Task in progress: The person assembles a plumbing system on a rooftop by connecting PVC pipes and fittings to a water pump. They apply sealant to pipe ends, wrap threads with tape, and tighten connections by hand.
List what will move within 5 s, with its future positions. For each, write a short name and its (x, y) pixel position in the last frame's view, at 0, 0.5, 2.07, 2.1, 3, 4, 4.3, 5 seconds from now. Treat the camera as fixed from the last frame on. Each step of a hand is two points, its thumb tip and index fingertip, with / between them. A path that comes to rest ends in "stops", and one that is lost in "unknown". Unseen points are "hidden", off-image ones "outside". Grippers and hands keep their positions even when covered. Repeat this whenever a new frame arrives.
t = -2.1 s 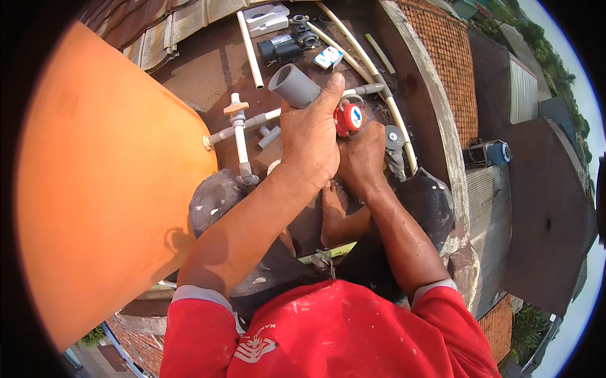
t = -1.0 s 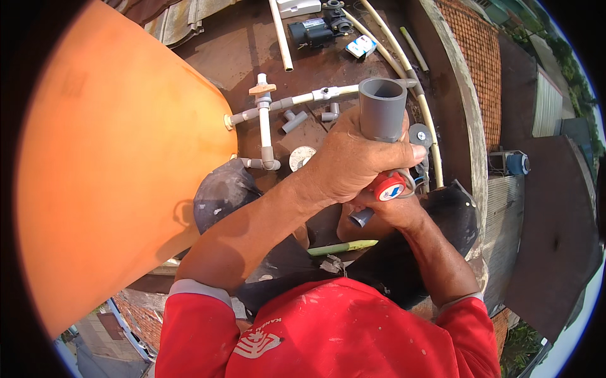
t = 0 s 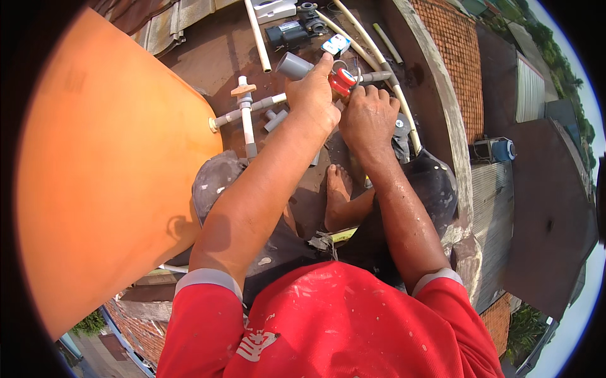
red and brass flow switch with grey PVC fittings: (342, 81) (356, 77) (282, 65) (284, 64) (289, 75) (324, 109) (325, 127) (324, 136)
left hand: (320, 54)/(317, 63) (347, 50)/(328, 46) (270, 37)/(272, 38) (266, 34)/(271, 39) (285, 31)/(291, 52) (335, 57)/(324, 62) (353, 88)/(339, 82) (330, 70)/(341, 76)
right hand: (350, 103)/(360, 99) (336, 102)/(352, 103) (326, 124)/(336, 96) (328, 125)/(335, 98) (308, 137)/(324, 117) (326, 110)/(329, 102) (313, 130)/(317, 129) (309, 164)/(314, 163)

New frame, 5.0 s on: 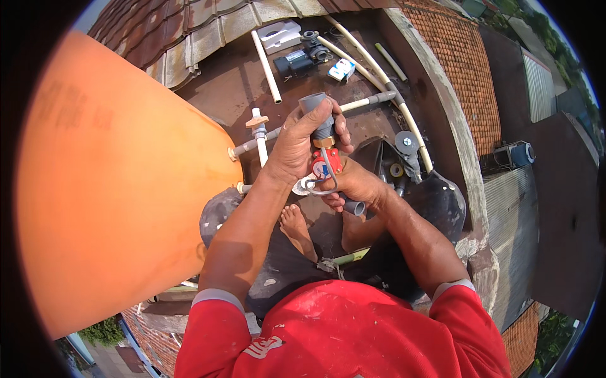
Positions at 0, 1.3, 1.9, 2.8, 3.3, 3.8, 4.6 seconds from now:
red and brass flow switch with grey PVC fittings: (326, 163) (329, 158) (337, 168) (322, 131) (331, 123) (334, 159) (324, 144)
left hand: (323, 103)/(336, 108) (335, 92)/(329, 98) (341, 109)/(344, 106) (318, 102)/(313, 103) (338, 82)/(341, 76) (348, 124)/(357, 117) (292, 83)/(293, 100)
right hand: (315, 188)/(321, 188) (309, 167)/(319, 156) (326, 187)/(320, 175) (330, 143)/(339, 131) (317, 132)/(332, 119) (310, 173)/(322, 156) (318, 147)/(331, 133)

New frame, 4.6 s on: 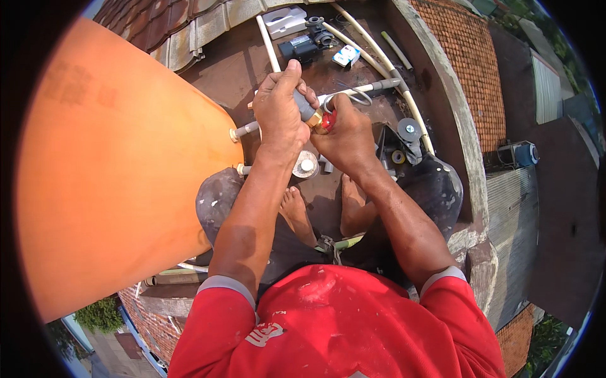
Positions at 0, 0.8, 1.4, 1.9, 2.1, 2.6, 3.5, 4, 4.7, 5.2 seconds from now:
red and brass flow switch with grey PVC fittings: (324, 122) (311, 117) (322, 130) (324, 117) (323, 121) (310, 134) (327, 151) (330, 156) (362, 154) (365, 160)
left hand: (293, 62)/(294, 78) (256, 63)/(267, 73) (302, 95)/(329, 109) (298, 90)/(328, 97) (296, 93)/(324, 96) (298, 100)/(312, 104) (335, 129)/(335, 130) (341, 141)/(340, 135) (385, 151)/(385, 141) (389, 159)/(384, 156)
right hand: (318, 125)/(331, 111) (318, 156)/(331, 126) (335, 193)/(351, 161) outside (506, 368)/(505, 372) (412, 123)/(411, 122) (405, 178)/(408, 177) (400, 180)/(412, 177) (412, 156)/(412, 153) (411, 167)/(408, 165)

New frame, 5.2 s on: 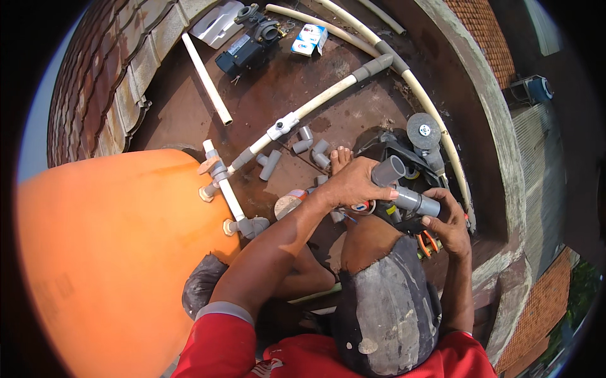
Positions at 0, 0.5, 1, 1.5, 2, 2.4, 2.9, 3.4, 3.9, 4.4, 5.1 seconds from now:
red and brass flow switch with grey PVC fittings: (363, 201) (371, 191) (335, 191) (302, 221) (291, 236) (277, 234) (247, 230) (243, 230) (243, 228) stops
grey PVC threaded adapter: (426, 205) (447, 192) (421, 163) (362, 148) (320, 154) (302, 49) (283, 34) (281, 35) (282, 35) (282, 35) (290, 44)
left hand: (396, 196)/(389, 186) (391, 176)/(375, 169) (376, 159)/(369, 150) (337, 185)/(338, 155) (303, 185)/(312, 171) (270, 178)/(290, 169) (233, 170)/(258, 162) (228, 174)/(248, 161) (227, 174)/(249, 160) (227, 173)/(247, 160) (224, 169)/(246, 157)
right hand: (427, 207)/(423, 194) (457, 193)/(449, 190) (432, 161)/(430, 133) (370, 149)/(370, 117) (321, 166)/(320, 134) (290, 59)/(308, 42) (277, 40)/(291, 34) (288, 26)/(283, 33) (286, 26)/(282, 35) (274, 40)/(293, 35) (288, 43)/(297, 43)

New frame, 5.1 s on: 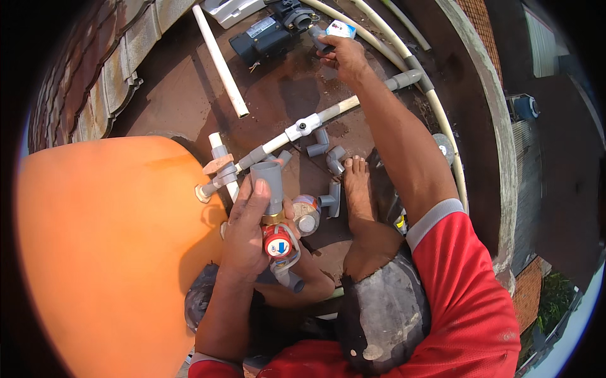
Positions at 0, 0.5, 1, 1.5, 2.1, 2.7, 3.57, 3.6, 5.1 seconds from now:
grey PVC threaded adapter: (320, 39) (353, 162) (357, 192) (359, 164) (342, 75) (330, 63) (346, 77) (348, 78) (393, 121)
right hand: (321, 38)/(326, 39) (352, 173)/(358, 156) (357, 198)/(361, 182) (349, 174)/(364, 157) (337, 80)/(340, 86) (329, 62)/(326, 68) (352, 67)/(338, 71) (354, 68)/(341, 72) (404, 112)/(411, 113)

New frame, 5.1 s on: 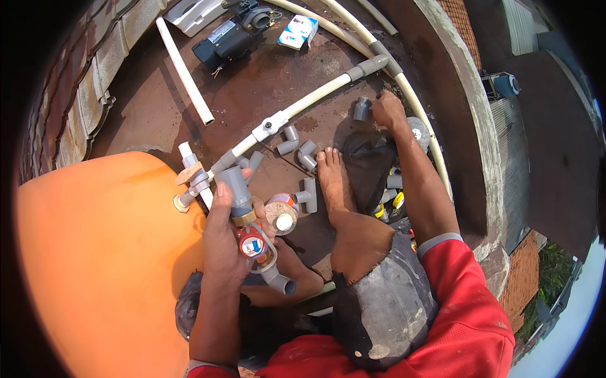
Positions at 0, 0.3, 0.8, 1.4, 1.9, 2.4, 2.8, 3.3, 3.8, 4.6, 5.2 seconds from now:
red and brass flow switch with grey PVC fittings: (252, 243) (252, 244) (242, 240) (196, 233) (205, 231) (211, 234) (225, 234) (229, 235) (235, 234) (314, 155) (325, 153)
grey PVC tee fitting: (254, 163) (254, 163) (254, 163) (242, 172) (273, 166) (306, 153) (317, 149) (328, 145) (339, 142) stops
grey PVC elbow fitting: (290, 143) (290, 143) (290, 143) (290, 143) (290, 143) (290, 143) (290, 143) (323, 125) (352, 128) (365, 130) (365, 130)
left hand: (216, 184)/(247, 173) (217, 185)/(248, 173) (200, 181)/(233, 168) (145, 180)/(178, 159) (155, 177)/(187, 161) (166, 180)/(200, 164) (179, 179)/(212, 165) (183, 180)/(219, 166) (193, 178)/(227, 167) (276, 112)/(303, 119) (312, 124)/(320, 132)
right hand: (373, 99)/(380, 99) (330, 156)/(339, 154) (317, 187)/(318, 175) (262, 174)/(242, 171) (293, 166)/(278, 161) (317, 164)/(313, 144) (319, 145)/(332, 133) (328, 133)/(338, 125) (353, 133)/(367, 119) (322, 175)/(311, 156) (336, 170)/(339, 162)

